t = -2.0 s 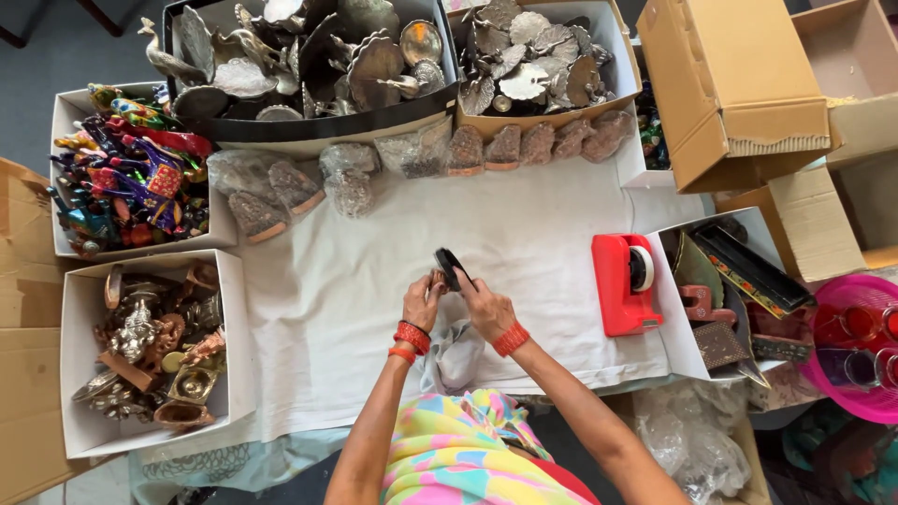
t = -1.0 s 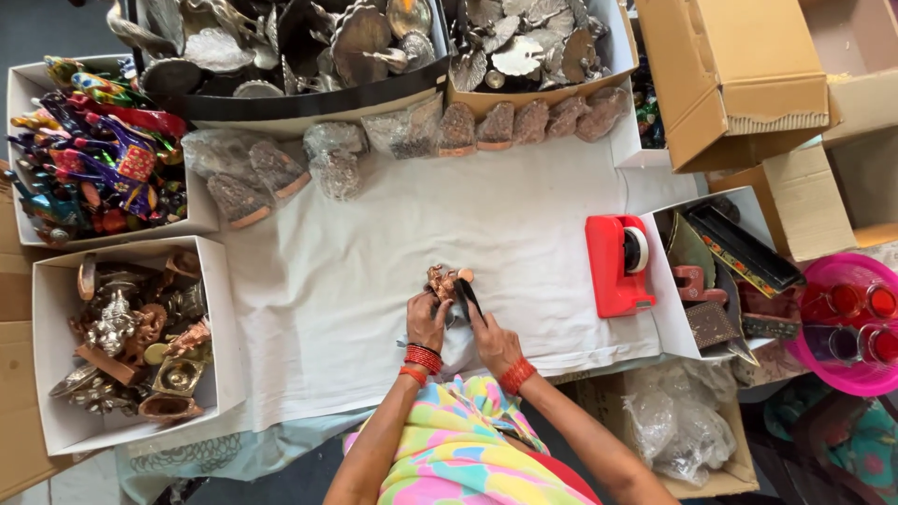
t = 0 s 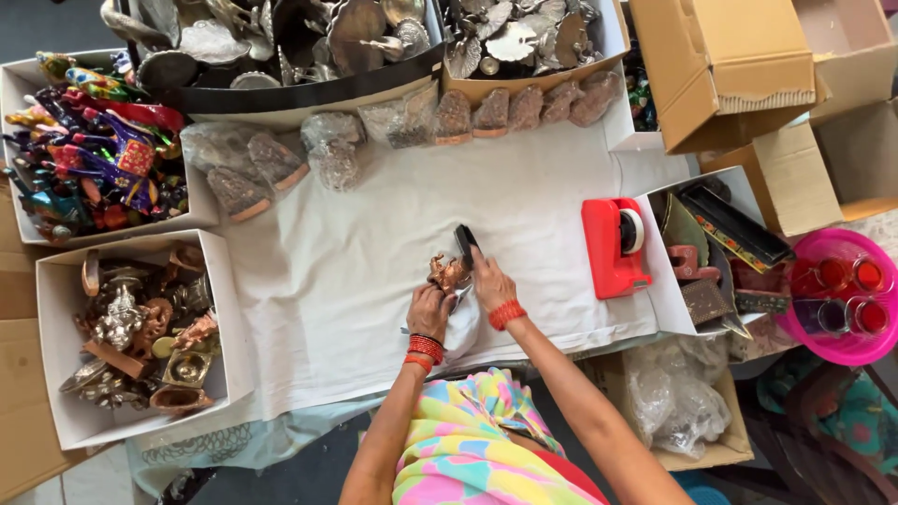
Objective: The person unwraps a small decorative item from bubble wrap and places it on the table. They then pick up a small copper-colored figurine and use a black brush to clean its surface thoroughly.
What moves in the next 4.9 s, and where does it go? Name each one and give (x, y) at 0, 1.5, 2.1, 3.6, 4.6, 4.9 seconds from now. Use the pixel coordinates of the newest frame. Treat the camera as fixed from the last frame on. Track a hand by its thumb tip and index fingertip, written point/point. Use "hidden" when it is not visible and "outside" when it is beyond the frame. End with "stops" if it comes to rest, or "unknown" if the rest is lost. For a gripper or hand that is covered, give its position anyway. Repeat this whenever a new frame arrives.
small copper figurine: (446, 274) (438, 246) (435, 234) (431, 236) (436, 231) (440, 230)
black brush: (467, 247) (459, 259) (453, 247) (449, 221) (443, 223) (455, 231)
left hand: (452, 296)/(443, 294) (441, 256)/(428, 238) (440, 244)/(424, 226) (439, 242)/(426, 223) (434, 242)/(433, 234) (439, 239)/(435, 230)
right hand: (477, 269)/(472, 245) (470, 283)/(467, 256) (466, 274)/(463, 246) (463, 247)/(453, 219) (461, 249)/(444, 219) (478, 260)/(458, 230)

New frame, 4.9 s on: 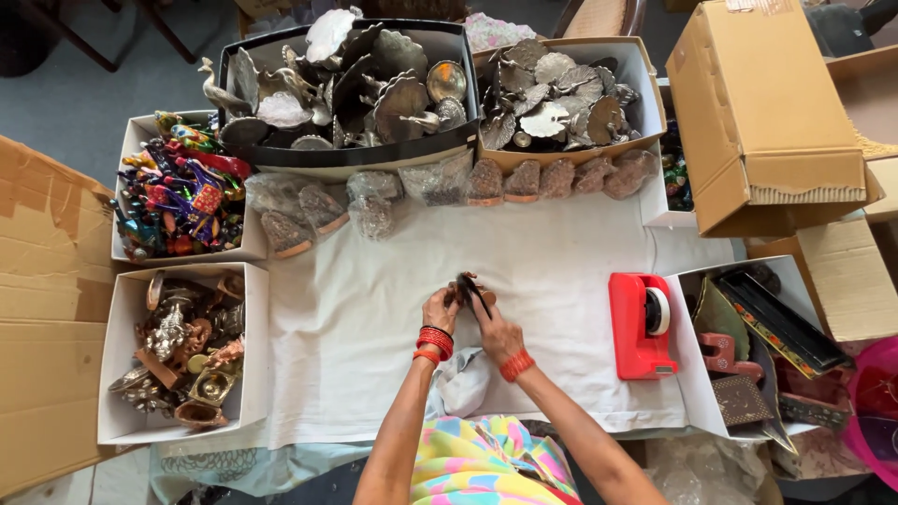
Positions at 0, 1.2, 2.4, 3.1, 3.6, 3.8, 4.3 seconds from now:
black brush: (471, 293) (473, 294) (466, 280) (464, 277) (465, 270) stops
right hand: (492, 324)/(474, 293) (484, 322)/(472, 296) (487, 304)/(471, 277) (483, 300)/(467, 272) (480, 290)/(468, 263) (478, 294)/(470, 266) (473, 287)/(468, 262)

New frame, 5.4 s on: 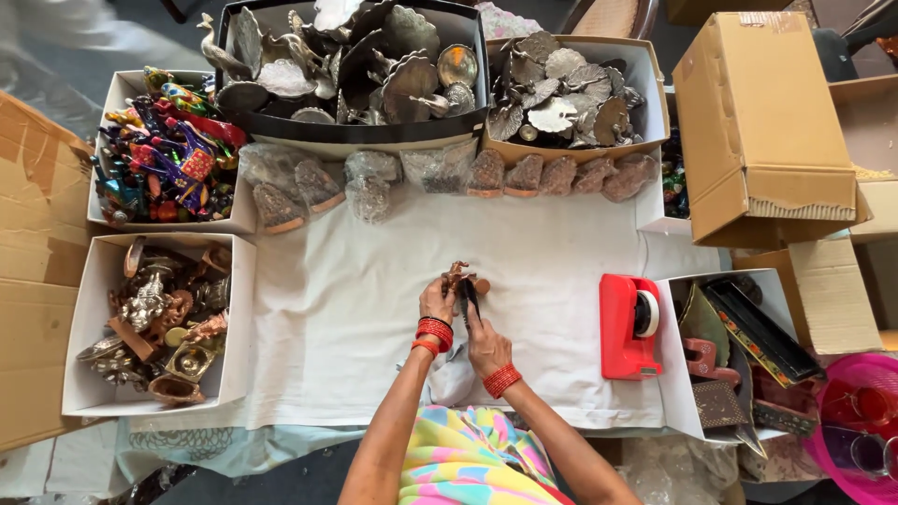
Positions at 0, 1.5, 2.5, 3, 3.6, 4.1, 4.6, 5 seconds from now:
black brush: (467, 300) (481, 306) (459, 303) (451, 285) (460, 263) (467, 259) (471, 265) (463, 295)
right hand: (473, 329)/(470, 299) (494, 331)/(486, 302) (468, 330)/(457, 304) (461, 310)/(451, 285) (462, 289)/(461, 265) (469, 277)/(472, 256) (470, 286)/(476, 261) (456, 321)/(466, 295)

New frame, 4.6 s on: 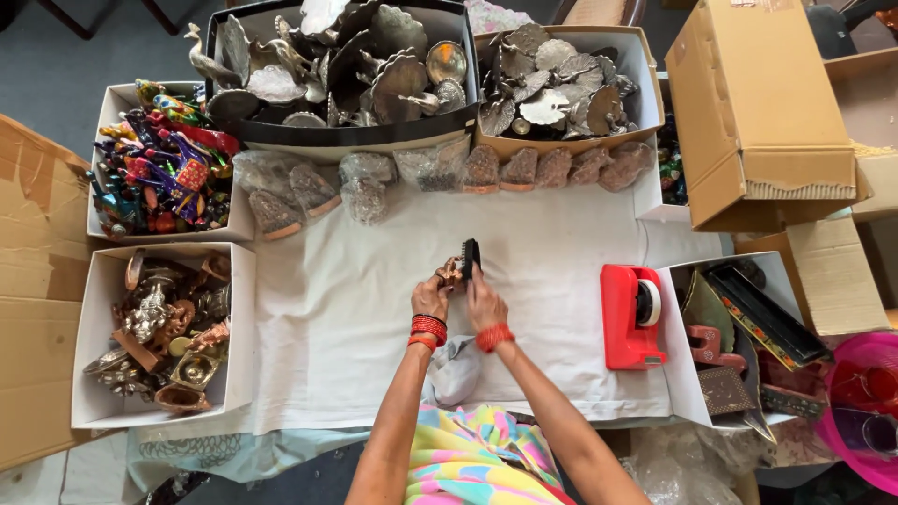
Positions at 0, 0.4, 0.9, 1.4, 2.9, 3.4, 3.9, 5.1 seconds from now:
small copper figurine: (450, 274) (454, 273) (453, 273) (458, 284) (452, 295) (455, 293) (450, 298) (440, 293)
black brush: (470, 260) (463, 290) (476, 260) (493, 265) (476, 304) (483, 311) (451, 281) (440, 269)
right hand: (470, 281)/(475, 255) (458, 316)/(467, 290) (469, 280)/(484, 250) (491, 282)/(498, 255) (493, 323)/(485, 290) (500, 327)/(490, 294) (475, 300)/(460, 267) (450, 282)/(453, 257)

